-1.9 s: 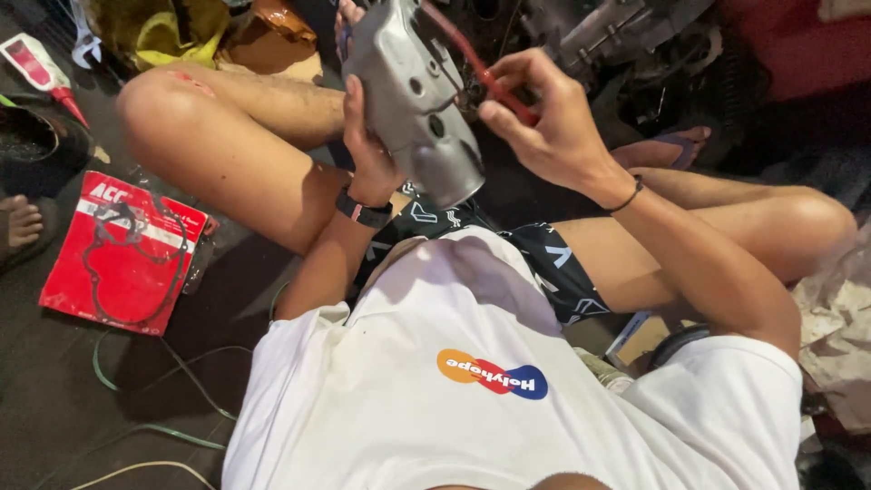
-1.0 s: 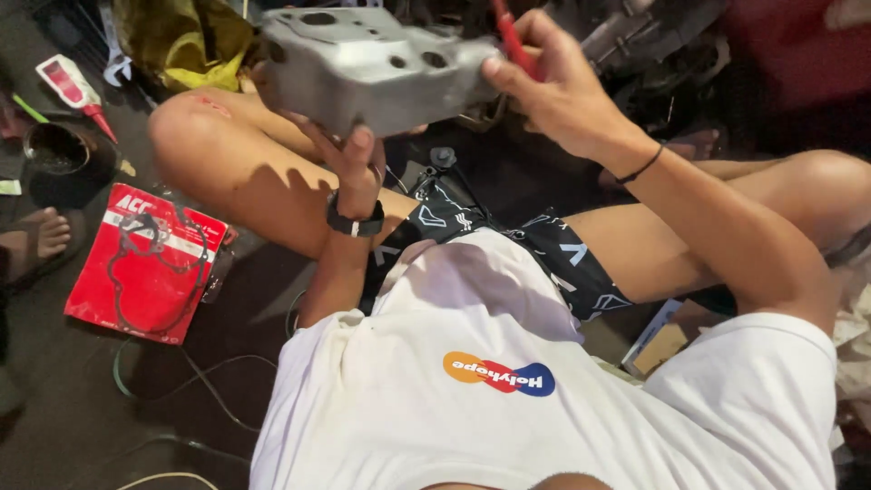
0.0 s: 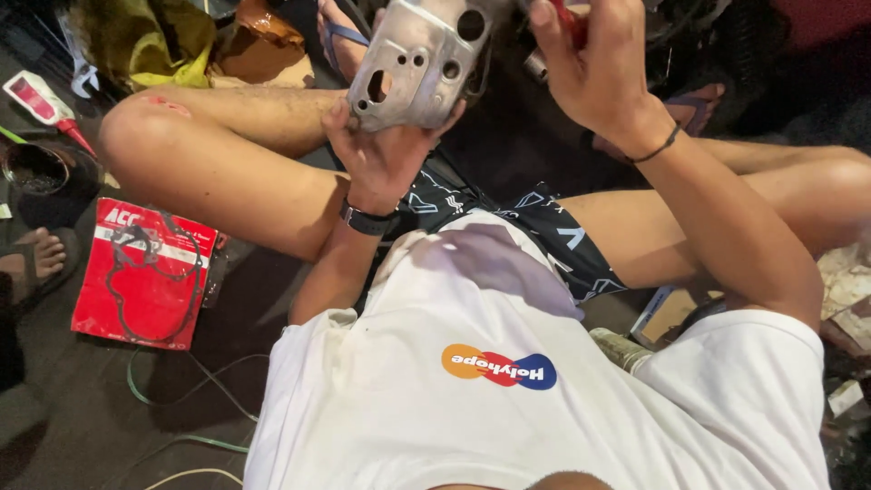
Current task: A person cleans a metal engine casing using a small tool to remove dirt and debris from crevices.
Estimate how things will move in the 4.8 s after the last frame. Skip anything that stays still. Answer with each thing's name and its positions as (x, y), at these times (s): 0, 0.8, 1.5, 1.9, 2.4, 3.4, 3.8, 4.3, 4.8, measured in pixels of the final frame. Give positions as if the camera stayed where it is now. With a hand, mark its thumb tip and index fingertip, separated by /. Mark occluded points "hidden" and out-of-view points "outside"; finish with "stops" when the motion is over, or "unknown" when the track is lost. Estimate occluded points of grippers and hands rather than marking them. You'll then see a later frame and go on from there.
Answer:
silver metal engine casing: (425, 52) (391, 40) (395, 49) (393, 51) (405, 41) (421, 46) stops
red toothbrush: (563, 16) (457, 122) (455, 99) (467, 61) (462, 86) (450, 81) (459, 47) (454, 58) (454, 92)
left hand: (344, 105)/(389, 51) (329, 103)/(362, 44) (323, 110)/(361, 46) (318, 110)/(357, 45) (327, 110)/(362, 53) (344, 118)/(374, 74) (349, 122)/(378, 75) (364, 125)/(374, 81) (372, 128)/(380, 81)
right hand: (538, 5)/(551, 1) (507, 140)/(457, 111) (505, 118)/(461, 86) (515, 103)/(469, 66) (513, 109)/(471, 74) (499, 105)/(452, 62) (503, 91)/(460, 50) (502, 96)/(454, 61) (502, 114)/(454, 82)

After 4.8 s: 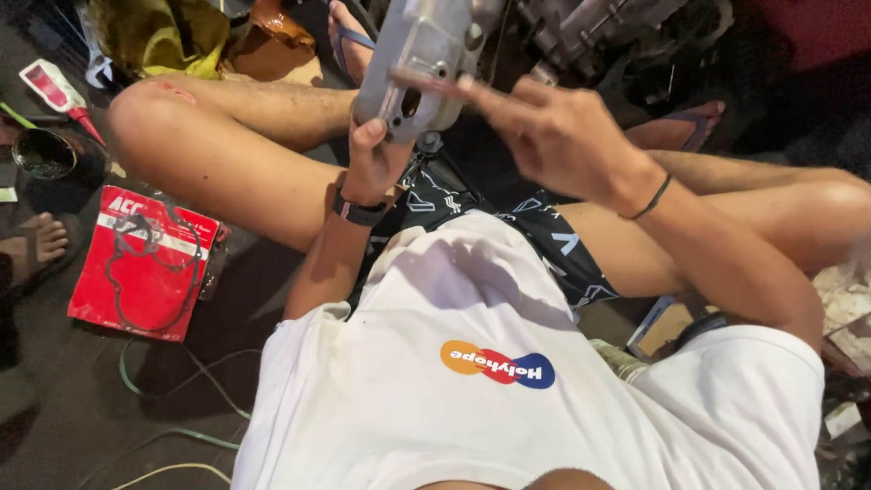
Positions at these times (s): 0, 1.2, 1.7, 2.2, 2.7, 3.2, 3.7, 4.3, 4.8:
red toothbrush: (463, 93) (459, 80) (439, 123) (467, 59) (459, 74) (481, 56) (478, 56) (477, 49) (509, 10)
left hand: (380, 126)/(390, 80) (378, 121)/(397, 83) (362, 94)/(424, 105) (357, 94)/(386, 67) (345, 89)/(378, 61) (339, 93)/(371, 66) (347, 97)/(373, 86) (354, 100)/(385, 81) (356, 103)/(392, 81)
right hand: (509, 117)/(463, 83) (509, 117)/(459, 86) (501, 137)/(447, 108) (512, 105)/(465, 65) (506, 100)/(465, 60) (525, 86)/(493, 43) (524, 87)/(491, 47) (527, 81)/(489, 33) (541, 69)/(505, 12)

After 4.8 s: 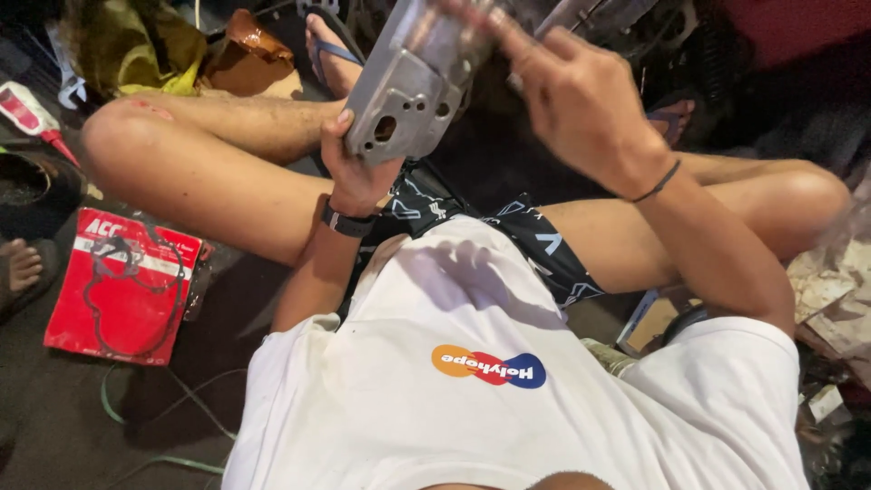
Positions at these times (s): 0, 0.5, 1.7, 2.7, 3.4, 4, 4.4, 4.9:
silver metal engine casing: (421, 71) (408, 70) (415, 73) (374, 65) (394, 72) (410, 82) (372, 55) (360, 58)
red toothbrush: (490, 22) (485, 27) (503, 11) (512, 13) (521, 23) (524, 33) (521, 48) (545, 22)
left hand: (344, 115)/(379, 92) (330, 110)/(361, 89) (319, 113)/(341, 118) (291, 114)/(344, 64) (318, 140)/(337, 99) (330, 134)/(357, 97) (300, 116)/(329, 77) (279, 111)/(315, 90)
right hand: (524, 78)/(486, 24) (528, 73)/(493, 26) (549, 60)/(516, 10) (559, 62)/(527, 11) (571, 74)/(538, 23) (572, 84)/(541, 21) (568, 96)/(535, 38) (582, 64)/(558, 13)

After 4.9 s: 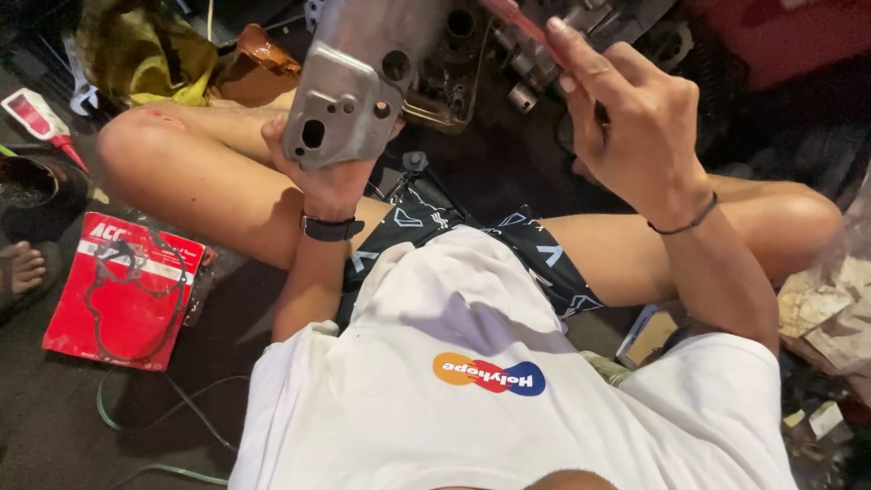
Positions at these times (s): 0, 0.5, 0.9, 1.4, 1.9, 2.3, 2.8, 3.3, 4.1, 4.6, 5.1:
silver metal engine casing: (359, 68) (345, 65) (383, 60) (384, 57) (380, 67) (405, 67) (413, 78) (420, 81) (419, 83) (416, 77) (419, 75)
red toothbrush: (539, 35) (505, 56) (467, 76) (498, 45) (482, 68) (486, 53) (473, 61) (472, 69) (457, 93) (440, 108) (437, 104)
left hand: (279, 118)/(315, 98) (272, 117)/(317, 86) (303, 115)/(339, 85) (313, 121)/(346, 90) (310, 115)/(346, 66) (327, 111)/(355, 87) (335, 114)/(365, 96) (340, 120)/(353, 122) (332, 120)/(344, 129) (334, 116)/(353, 110) (340, 114)/(366, 98)
right hand: (575, 76)/(552, 28) (528, 74)/(510, 46) (501, 88)/(481, 62) (517, 83)/(500, 46) (505, 91)/(486, 58) (512, 84)/(491, 54) (507, 88)/(494, 67) (507, 97)/(485, 71) (496, 126)/(477, 101) (485, 128)/(455, 103) (481, 125)/(453, 101)

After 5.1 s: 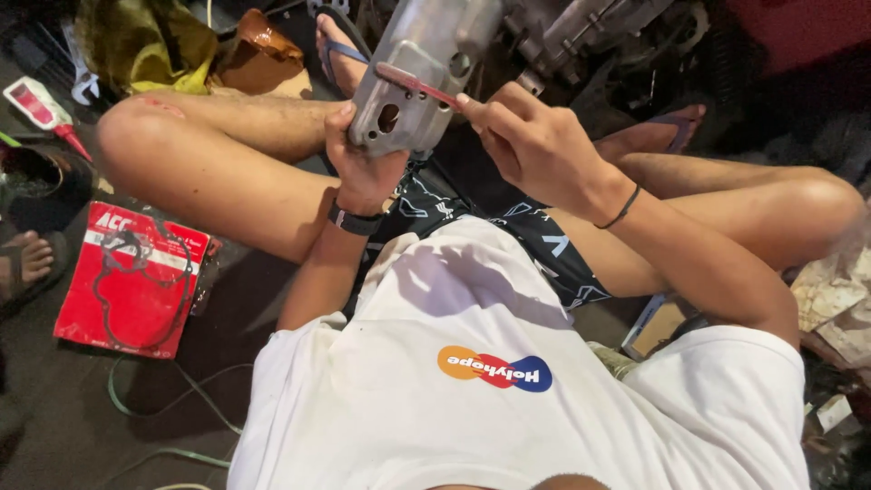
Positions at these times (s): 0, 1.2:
right hand: (492, 119)/(463, 95) (495, 124)/(473, 116)

